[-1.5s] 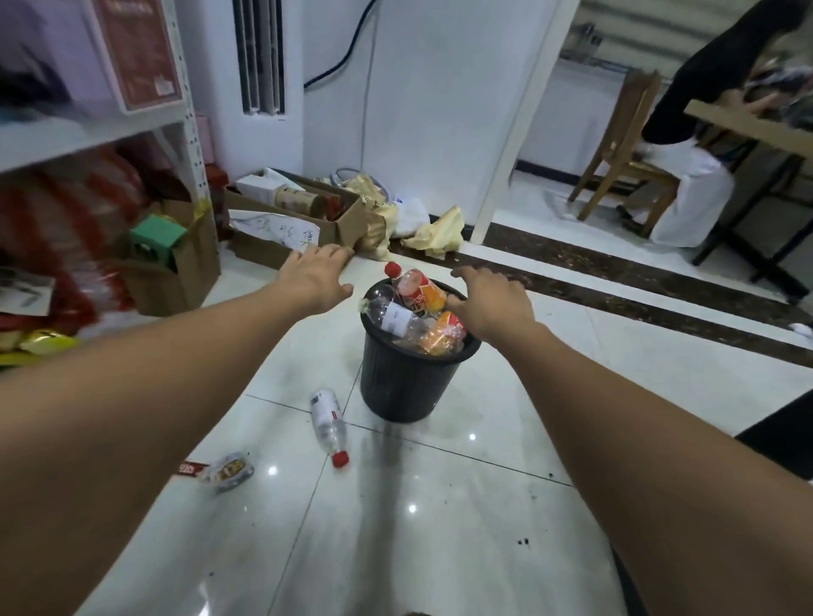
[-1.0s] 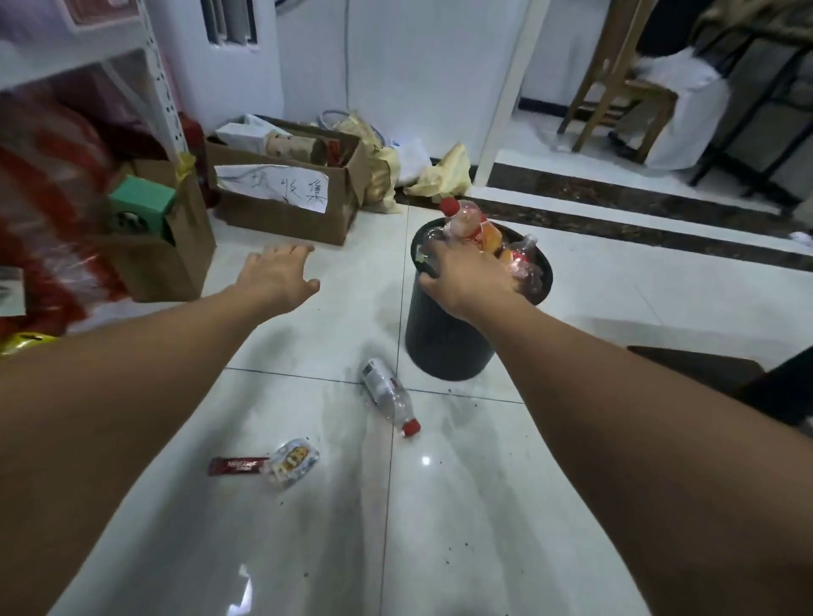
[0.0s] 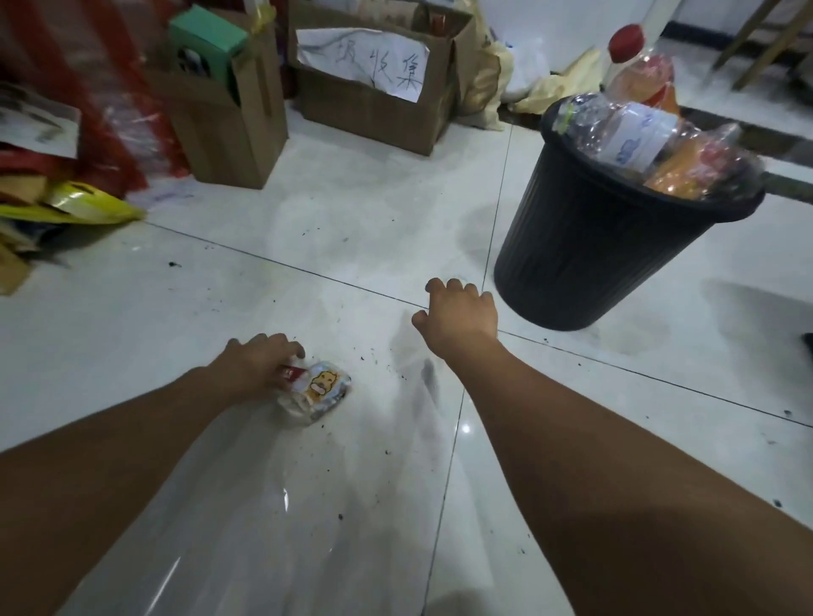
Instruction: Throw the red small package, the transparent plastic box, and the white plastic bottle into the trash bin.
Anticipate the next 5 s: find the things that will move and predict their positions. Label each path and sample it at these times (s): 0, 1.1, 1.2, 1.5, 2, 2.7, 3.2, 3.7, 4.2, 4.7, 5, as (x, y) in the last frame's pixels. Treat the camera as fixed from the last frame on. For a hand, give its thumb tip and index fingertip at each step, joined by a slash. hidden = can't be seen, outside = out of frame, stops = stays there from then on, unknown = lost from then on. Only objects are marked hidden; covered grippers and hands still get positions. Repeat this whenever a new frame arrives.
white-labeled plastic bottle with red cap: hidden (464, 324) (462, 320) (459, 316) (447, 343) (606, 217) outside outside outside (706, 49) (671, 75)
small red package: (287, 373) (323, 306) (321, 307) (322, 317) (369, 320) (460, 231) (738, 3) (742, 114) (715, 121) hidden hidden
left hand: (296, 374)/(304, 352) (321, 332)/(298, 325) (318, 331)/(295, 324) (323, 343)/(301, 339) (375, 343)/(360, 347) (447, 219)/(441, 220) (677, 19)/(675, 14) (710, 92)/(717, 82) (717, 21)/outside outside outside
right hand: (426, 305)/(433, 285) (464, 327)/(480, 302) (457, 341)/(477, 306) (434, 336)/(482, 283) (443, 364)/(472, 324) (590, 228)/(633, 178) outside outside outside (711, 86)/(740, 2) (653, 114)/(696, 43)

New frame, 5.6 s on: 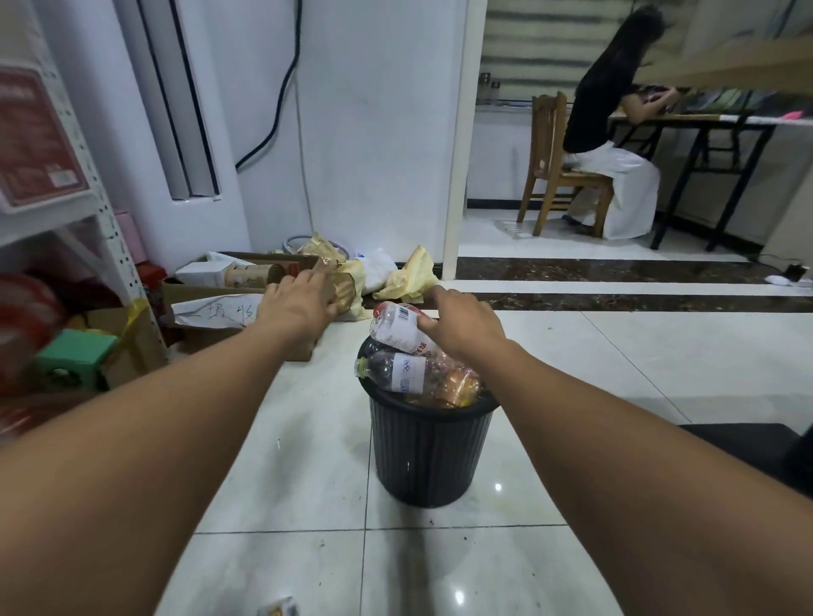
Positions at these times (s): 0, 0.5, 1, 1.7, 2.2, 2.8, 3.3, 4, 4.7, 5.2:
transparent plastic box with cartoon label: (280, 608) (280, 608) (280, 608) (278, 613) (294, 526) (356, 394) (428, 312) (499, 315) (458, 325) hidden
left hand: (336, 301)/(326, 265) (292, 401)/(275, 367) (294, 569)/(279, 532) outside/(265, 596) (291, 537)/(284, 519) (358, 410)/(346, 380) (437, 322)/(425, 265) (365, 340)/(363, 323) (282, 371)/(286, 356) (277, 373)/(281, 354)
right hand: (419, 310)/(428, 291) (348, 379)/(350, 356) (336, 482)/(339, 451) (361, 497)/(362, 472) (389, 493)/(390, 463) (429, 410)/(428, 403) (411, 280)/(415, 287) (495, 299)/(494, 293) (453, 327)/(455, 313) (446, 306)/(457, 337)

